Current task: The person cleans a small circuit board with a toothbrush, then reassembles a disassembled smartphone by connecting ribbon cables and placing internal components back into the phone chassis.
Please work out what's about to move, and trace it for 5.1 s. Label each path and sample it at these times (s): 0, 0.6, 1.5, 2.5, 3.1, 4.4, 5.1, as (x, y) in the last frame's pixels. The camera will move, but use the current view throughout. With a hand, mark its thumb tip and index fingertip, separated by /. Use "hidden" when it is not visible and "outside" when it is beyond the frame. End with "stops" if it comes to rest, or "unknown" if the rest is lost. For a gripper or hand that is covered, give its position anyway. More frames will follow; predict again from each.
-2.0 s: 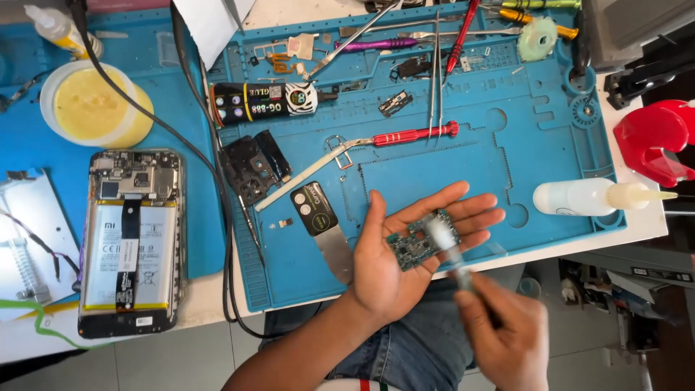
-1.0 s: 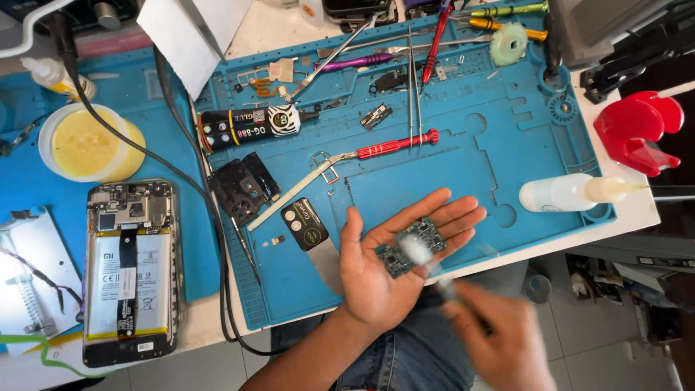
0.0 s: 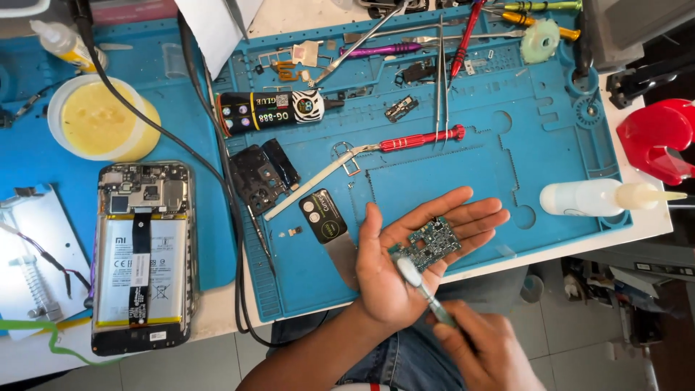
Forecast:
white and green toothbrush: (433, 303) (445, 303) (481, 275) (502, 150) (482, 102) stops
small green circuit board: (425, 247) (434, 245) (437, 244) (407, 243) (433, 122) (398, 87) (398, 87)
opened smartphone with exposed battery: (142, 257) (142, 257) (142, 257) (142, 257) (142, 257) (135, 264) (123, 288)
phone motherboard with metal shields: (144, 189) (144, 189) (144, 189) (144, 189) (144, 189) (137, 196) (131, 202)
left hand: (373, 203)/(471, 195) (381, 202)/(476, 196) (388, 199)/(481, 194) (361, 188)/(445, 190) (349, 288)/(398, 246) (174, 326)/(38, 280) (159, 380)/(20, 305)
right hand: (438, 325)/(429, 323) (445, 326)/(438, 325) (478, 295)/(464, 302) (512, 227)/(528, 193) (427, 145)/(468, 81) (413, 126)/(429, 84) (448, 121)/(459, 82)

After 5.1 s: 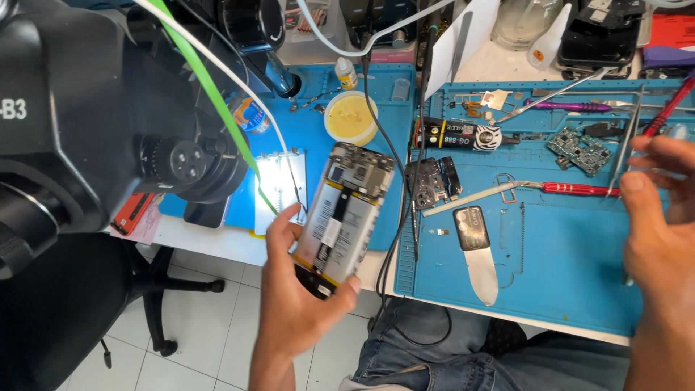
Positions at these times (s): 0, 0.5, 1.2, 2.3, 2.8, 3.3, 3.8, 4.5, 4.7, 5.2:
opened smartphone with exposed battery: (341, 220) (539, 236) (549, 197) (546, 206) (558, 217) (553, 218) (552, 221) (547, 227) stops
phone motherboard with metal shields: (359, 171) (564, 188) (555, 144) (552, 159) (569, 174) (569, 180) (571, 184) (578, 190) (581, 195) (580, 185)
left hand: (354, 280)/(300, 207) (561, 315)/(489, 208) (562, 189)/(567, 170) (572, 204)/(577, 188) (583, 220)/(600, 204) (580, 221)/(597, 206) (576, 224)/(587, 217) (567, 230)/(577, 220) (586, 227)/(587, 227) (587, 215)/(594, 219)
right hand: (633, 172)/(655, 141) (549, 248)/(566, 213) (597, 201)/(589, 155) (575, 215)/(568, 193) (595, 193)/(631, 139) (598, 195)/(631, 157) (588, 198)/(620, 155) (579, 203)/(611, 171) (586, 207)/(621, 184) (598, 197)/(628, 184)

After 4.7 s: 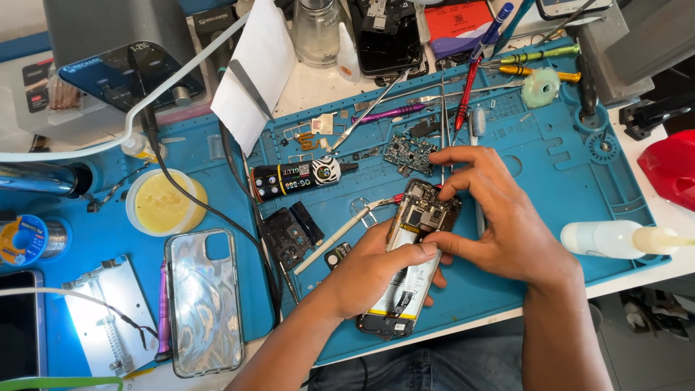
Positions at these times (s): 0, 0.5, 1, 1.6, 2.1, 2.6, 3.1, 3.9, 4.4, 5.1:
phone motherboard with metal shields: (428, 207) (420, 203) (429, 211) (427, 214) (421, 197) (415, 197) (421, 206) (422, 211) (411, 211) (416, 218)
left hand: (436, 249)/(441, 240) (433, 239)/(443, 232) (434, 245)/(441, 210) (439, 259)/(449, 224) (402, 214)/(454, 222) (390, 203)/(447, 209) (395, 213)/(420, 214) (408, 218)/(427, 207) (393, 221)/(409, 219) (401, 235)/(411, 225)
right hand: (427, 235)/(447, 202) (431, 225)/(450, 206) (447, 207)/(474, 206) (460, 208)/(462, 211) (452, 197)/(459, 200) (459, 203)/(460, 188) (463, 204)/(470, 187) (456, 210)/(482, 193) (444, 231)/(455, 184) (448, 235)/(458, 186)

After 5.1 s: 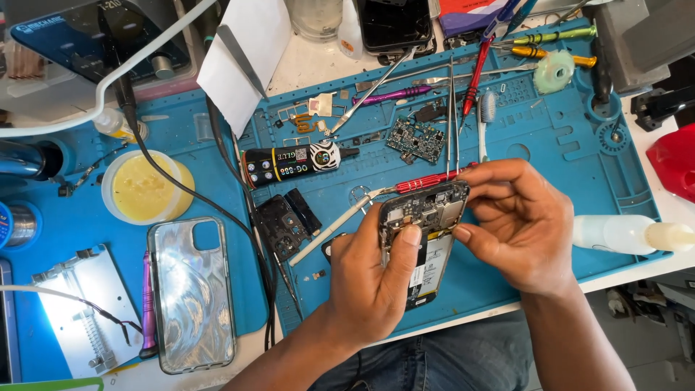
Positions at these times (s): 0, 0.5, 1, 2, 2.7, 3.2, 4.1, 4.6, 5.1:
opened smartphone with exposed battery: (420, 244) (424, 247) (429, 250) (430, 248) (420, 247) (417, 253) (279, 390) outside outside
phone motherboard with metal shields: (425, 211) (429, 217) (437, 226) (437, 222) (422, 208) (411, 200) (260, 335) (267, 353) (305, 344)
tiny camera module with flex connector: (319, 274) (319, 274) (319, 274) (319, 274) (319, 274) (319, 274) (319, 274) (319, 274) (344, 264)
left hand: (411, 230)/(420, 218) (413, 240)/(419, 234) (420, 248)/(423, 241) (423, 244)/(430, 235) (419, 225)/(426, 205) (415, 220)/(415, 193) (272, 380)/(250, 309) (283, 390)/(274, 331) (314, 382)/(295, 310)
right hand: (457, 228)/(469, 177) (457, 228)/(469, 187) (468, 236)/(471, 199) (468, 230)/(467, 196) (434, 232)/(444, 171) (462, 200)/(452, 161) (386, 248)/(382, 235) (309, 285)/(306, 275) (331, 273)/(338, 272)

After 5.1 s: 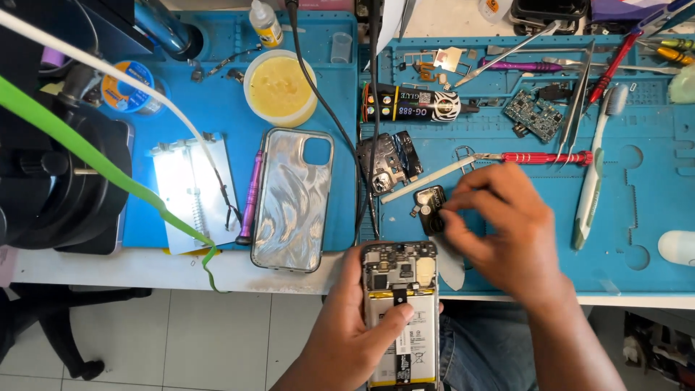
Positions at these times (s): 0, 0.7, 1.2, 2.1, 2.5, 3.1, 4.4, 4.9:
opened smartphone with exposed battery: (402, 320) (388, 322) (398, 320) (460, 308) stops
phone motherboard with metal shields: (400, 268) (383, 269) (398, 269) (468, 260) (470, 262) stops
tiny camera module with flex connector: (440, 212) (416, 212) (451, 225) (520, 252) (511, 250) (495, 255) hidden hidden
left hand: (411, 300)/(389, 239) (394, 296)/(378, 244) (406, 300)/(394, 246) (472, 290)/(461, 233) stops
right hand: (444, 209)/(451, 209) (421, 215)/(415, 203) (431, 218)/(424, 214) (538, 261)/(536, 266) (533, 266)/(529, 271) (522, 264)/(521, 270) (499, 285)/(499, 287) (505, 256)/(500, 259)

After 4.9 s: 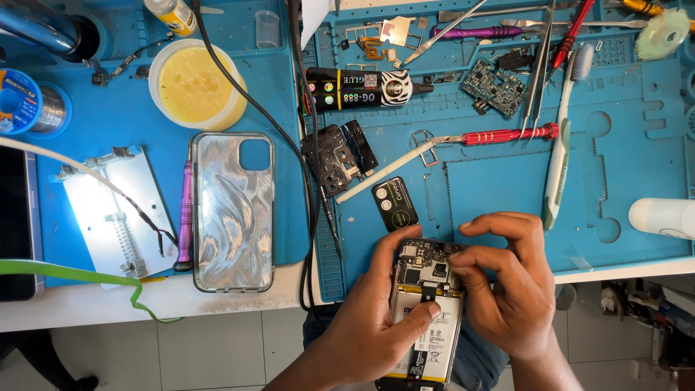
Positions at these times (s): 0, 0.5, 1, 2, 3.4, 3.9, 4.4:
opened smartphone with exposed battery: (425, 318) (425, 318) (417, 341) (425, 342) (436, 339) (427, 338) (429, 336)
phone motherboard with metal shields: (430, 267) (433, 267) (444, 307) (448, 303) (445, 306) (438, 295) (438, 295)
left hand: (434, 300)/(422, 228) (431, 300)/(426, 230) (434, 319)/(455, 265) (440, 316)/(458, 263) (442, 303)/(455, 267) (439, 291)/(451, 261) (433, 299)/(442, 255)
right hand: (465, 254)/(461, 257) (465, 264)/(467, 276) (454, 287)/(454, 308) (444, 294)/(457, 286) (450, 303)/(460, 290) (444, 297)/(441, 290) (446, 297)/(442, 297)

